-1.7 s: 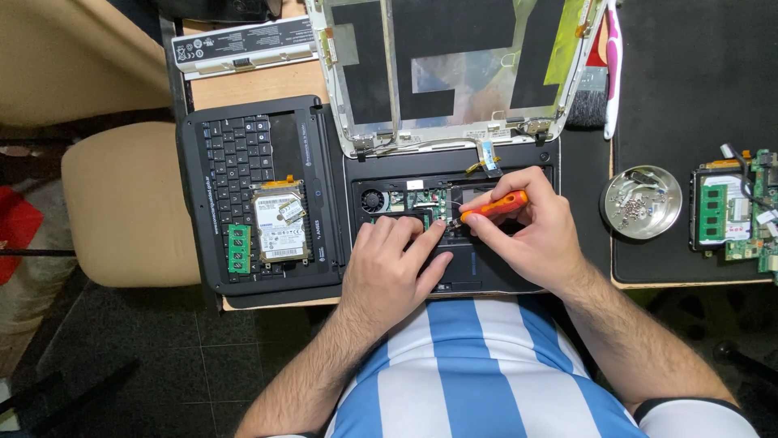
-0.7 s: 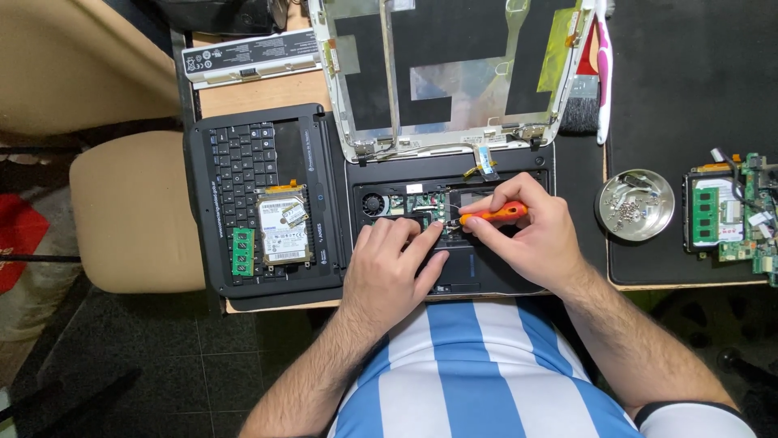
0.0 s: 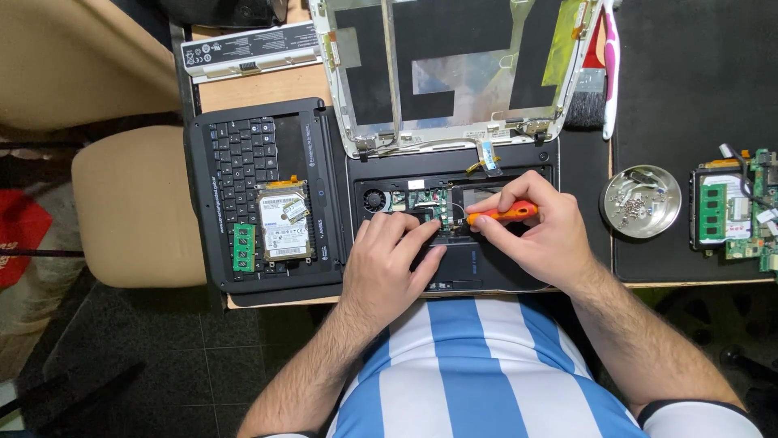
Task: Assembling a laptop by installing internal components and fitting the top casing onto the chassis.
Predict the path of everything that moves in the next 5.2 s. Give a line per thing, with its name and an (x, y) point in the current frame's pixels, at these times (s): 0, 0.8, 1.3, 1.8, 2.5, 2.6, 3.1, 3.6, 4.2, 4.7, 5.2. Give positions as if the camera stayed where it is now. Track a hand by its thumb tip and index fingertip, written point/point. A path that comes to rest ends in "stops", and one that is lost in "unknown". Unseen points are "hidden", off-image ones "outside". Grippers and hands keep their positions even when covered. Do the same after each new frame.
orange screwdriver: (501, 215) (496, 219) (497, 222) (498, 222) (502, 223) (508, 223) (508, 200) (498, 206) (495, 211) stops
right hand: (477, 222)/(494, 208) (473, 227)/(487, 216) (476, 229)/(484, 221) (479, 229)/(485, 222) (483, 229)/(490, 223) (487, 226)/(497, 220) (481, 211)/(506, 180) (474, 211)/(495, 194) (472, 217)/(491, 199) stops

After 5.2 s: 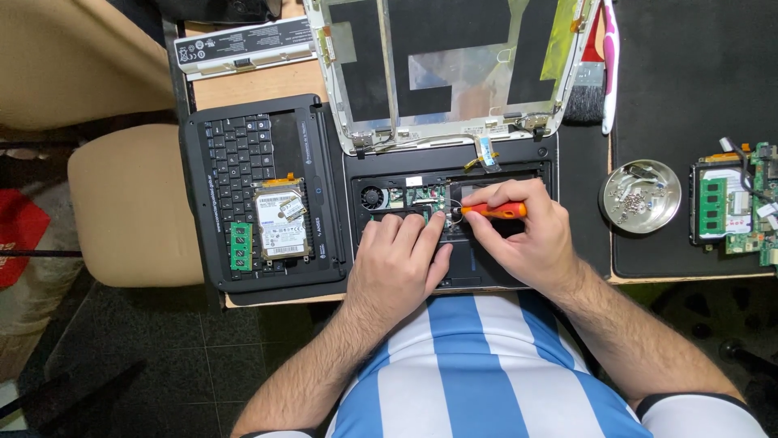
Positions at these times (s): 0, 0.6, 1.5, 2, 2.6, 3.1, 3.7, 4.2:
orange screwdriver: (494, 211) (495, 214) (489, 220) (489, 221) (489, 220) (506, 215) (512, 207) (517, 203)
right hand: (470, 215)/(489, 199) (470, 217)/(488, 202) (483, 223)/(494, 232) (484, 223)/(495, 232) (483, 221)/(495, 232) (488, 219)/(515, 204) (496, 214)/(526, 181) (500, 209)/(523, 172)

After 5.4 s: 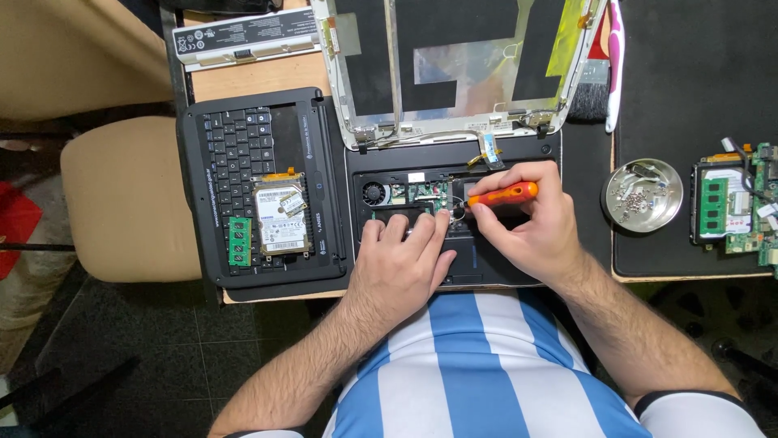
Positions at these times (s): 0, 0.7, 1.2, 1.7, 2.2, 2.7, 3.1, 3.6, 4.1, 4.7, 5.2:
orange screwdriver: (500, 197) (495, 200) (494, 202) (497, 203) (490, 205) (543, 200) (578, 181) (574, 186) (574, 199) stops
left hand: (454, 254)/(444, 215) (447, 252)/(443, 216) (447, 252)/(445, 214) (449, 254)/(444, 218) (451, 254)/(446, 217) (449, 253)/(440, 220) (443, 247)/(434, 211) (457, 232)/(430, 194) (448, 247)/(429, 218) (280, 252)/(271, 264) (255, 254)/(232, 243)
right hand: (475, 208)/(500, 180) (472, 212)/(494, 183) (473, 211)/(492, 189) (472, 211)/(495, 190) (469, 213)/(486, 194) (517, 203)/(567, 165) (571, 194)/(582, 140) (573, 203)/(578, 153) (525, 233)/(524, 212) (440, 282)/(432, 273) (429, 281)/(423, 283)

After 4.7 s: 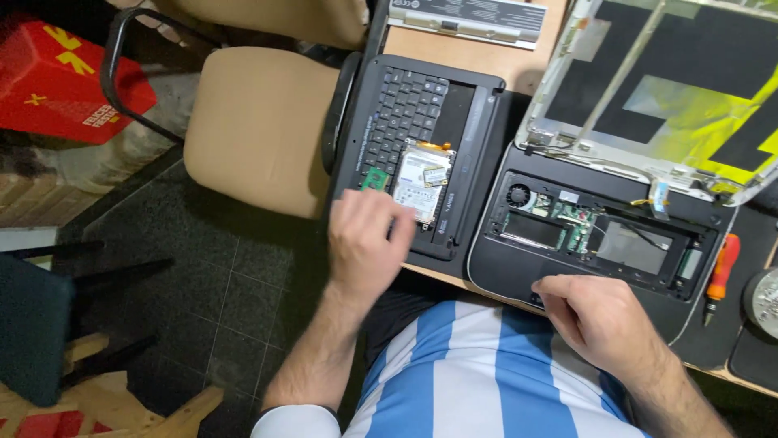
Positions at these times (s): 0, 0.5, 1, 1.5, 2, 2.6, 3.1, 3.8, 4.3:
green RAM module: (374, 181) (373, 193) (381, 196) (537, 289) (538, 274) (558, 277) (525, 227) (531, 231) (532, 233)
left hand: (414, 208)/(401, 216) (378, 203)/(364, 184) (389, 211)/(379, 188) (527, 293)/(534, 272) (513, 266)/(517, 254) (514, 275)/(515, 261) (516, 217)/(515, 221) (508, 296)/(526, 215) (508, 298)/(528, 218)
right hand: (543, 299)/(536, 287) (535, 293)/(530, 293) (543, 294)/(533, 286) (566, 297)/(560, 283) (575, 287)/(562, 268) (572, 272)/(560, 265) (543, 229)/(533, 210) (551, 229)/(539, 219) (548, 231)/(538, 221)

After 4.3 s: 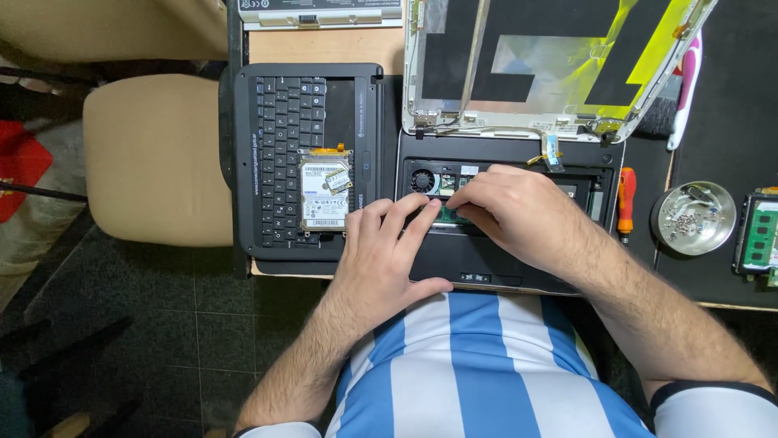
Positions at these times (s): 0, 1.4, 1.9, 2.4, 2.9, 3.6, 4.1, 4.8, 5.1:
small wireless card with white label: (338, 181) (338, 181) (338, 181) (338, 181) (341, 177) (477, 286) (485, 276) (489, 269) (495, 268)
left hand: (443, 285)/(438, 204) (441, 289)/(439, 211) (442, 287)/(435, 212) (421, 250)/(403, 208) (346, 185)/(339, 171) (471, 287)/(473, 275) (485, 289)/(487, 260) (487, 285)/(490, 252) (491, 281)/(493, 246)
right hand: (463, 210)/(452, 203) (469, 229)/(459, 218) (474, 244)/(463, 231) (470, 258)/(468, 251) (473, 281)/(471, 279) (478, 291)/(480, 291) (497, 288)/(497, 283) (503, 282)/(501, 270) (507, 279)/(516, 278)

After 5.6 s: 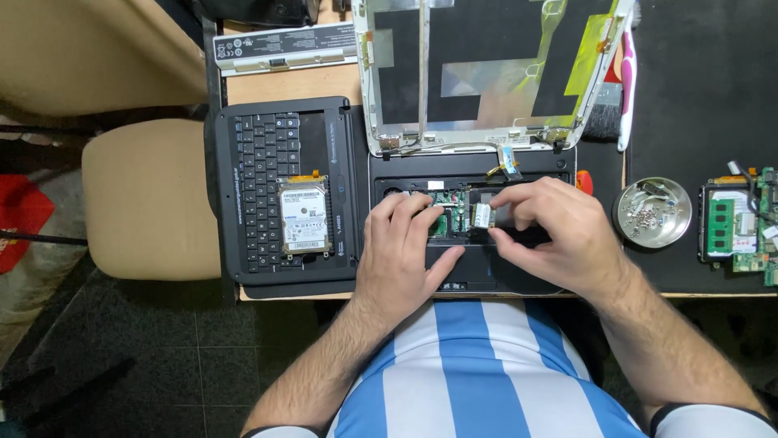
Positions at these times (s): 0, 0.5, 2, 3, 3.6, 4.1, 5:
orange screwdriver: (585, 185) (585, 185) (585, 185) (585, 185) (585, 185) (585, 185) (751, 220)
small wireless card with white label: (481, 215) (460, 221) (458, 221) (458, 218) (459, 216) (462, 217) (466, 217)
left hand: (456, 246)/(441, 212) (457, 248)/(438, 210) (459, 253)/(440, 214) (471, 265)/(455, 225) (472, 268)/(460, 226) (473, 268)/(462, 226) (473, 264)/(468, 225)
right hand: (492, 222)/(519, 233) (474, 228)/(489, 232) (468, 230)/(484, 232) (481, 236)/(477, 223) (475, 237)/(472, 220) (563, 204)/(560, 191) (736, 227)/(713, 211)

